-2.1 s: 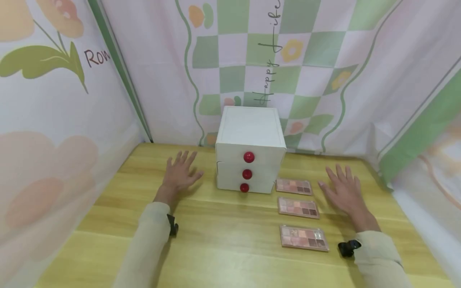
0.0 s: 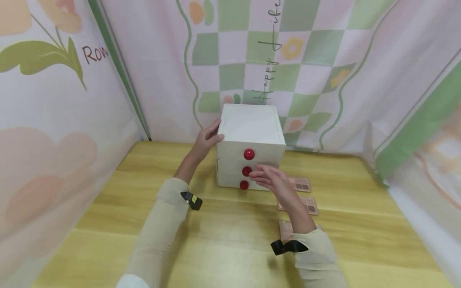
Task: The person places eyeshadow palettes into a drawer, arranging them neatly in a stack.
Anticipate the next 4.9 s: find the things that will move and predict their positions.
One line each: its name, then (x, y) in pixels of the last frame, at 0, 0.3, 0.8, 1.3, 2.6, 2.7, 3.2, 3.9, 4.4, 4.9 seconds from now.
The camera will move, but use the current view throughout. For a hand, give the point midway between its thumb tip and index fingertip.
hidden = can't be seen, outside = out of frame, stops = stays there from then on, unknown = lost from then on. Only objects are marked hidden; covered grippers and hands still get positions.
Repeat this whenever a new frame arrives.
white drawer with red knob: (250, 153) (250, 153) (250, 153) (250, 154) (250, 161) (250, 161) (251, 166) (251, 170) stops
right hand: (268, 166) (261, 162) (257, 156) (256, 155) (256, 169) (256, 170) (256, 177) (255, 185) (255, 189) (256, 190)

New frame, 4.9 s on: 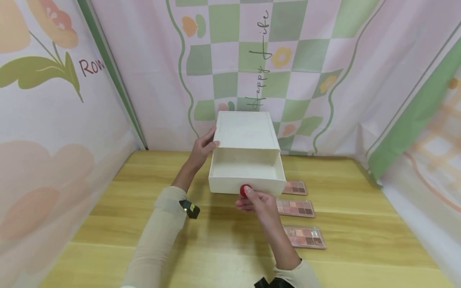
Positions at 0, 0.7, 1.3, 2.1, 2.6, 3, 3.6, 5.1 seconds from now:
right hand: (251, 194) (262, 200) (254, 196) (255, 201) (277, 210) (308, 204) (317, 190) (305, 188)

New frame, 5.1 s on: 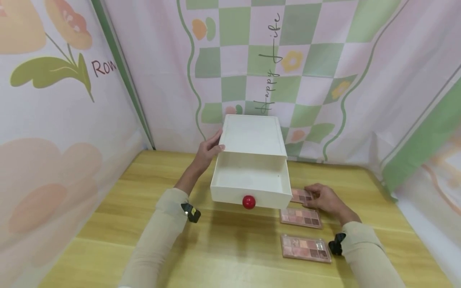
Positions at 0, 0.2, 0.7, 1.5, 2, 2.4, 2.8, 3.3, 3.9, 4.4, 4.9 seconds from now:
pink eyeshadow palette: (299, 196) (299, 196) (301, 196) (309, 191) (315, 183) (317, 176) (320, 171) (321, 172) (300, 169) (274, 168) (255, 170)
right hand: (312, 196) (312, 197) (313, 196) (327, 193) (336, 186) (339, 180) (344, 177) (347, 174) (325, 173) (299, 171) (278, 172)

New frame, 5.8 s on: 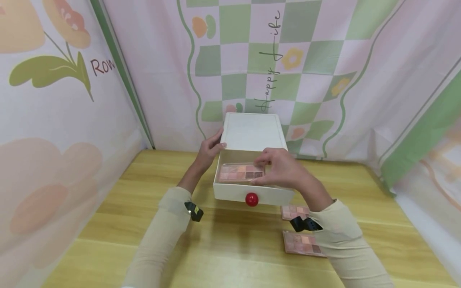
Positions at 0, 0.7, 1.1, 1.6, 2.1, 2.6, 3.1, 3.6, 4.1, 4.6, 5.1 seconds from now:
pink eyeshadow palette: (295, 212) (295, 212) (295, 212) (295, 212) (295, 212) (295, 212) (295, 212) (295, 212) (295, 212) (295, 212) (306, 213)
right hand: (262, 176) (261, 178) (262, 179) (263, 181) (271, 173) (293, 173) (314, 183) (329, 192) (330, 199) (325, 206) (320, 215)

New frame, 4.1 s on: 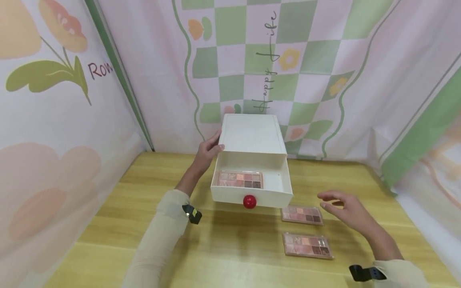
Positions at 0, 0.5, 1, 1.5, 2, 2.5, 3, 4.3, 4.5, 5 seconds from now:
pink eyeshadow palette: (302, 215) (302, 215) (301, 215) (301, 216) (301, 216) (302, 216) (304, 215) (312, 198) (313, 193) (313, 185)
right hand: (329, 200) (325, 206) (319, 215) (318, 217) (319, 217) (320, 218) (322, 217) (331, 199) (334, 195) (337, 187)

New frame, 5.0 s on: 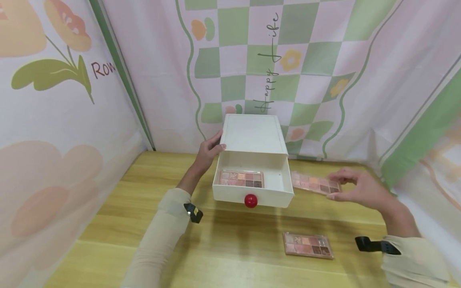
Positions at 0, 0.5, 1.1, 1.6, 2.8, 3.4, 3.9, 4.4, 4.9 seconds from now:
pink eyeshadow palette: (316, 184) (318, 176) (308, 168) (289, 165) (248, 171) (242, 174) stops
right hand: (338, 187) (341, 181) (331, 171) (313, 168) (270, 175) (262, 178) (262, 180) (262, 180) (268, 174)

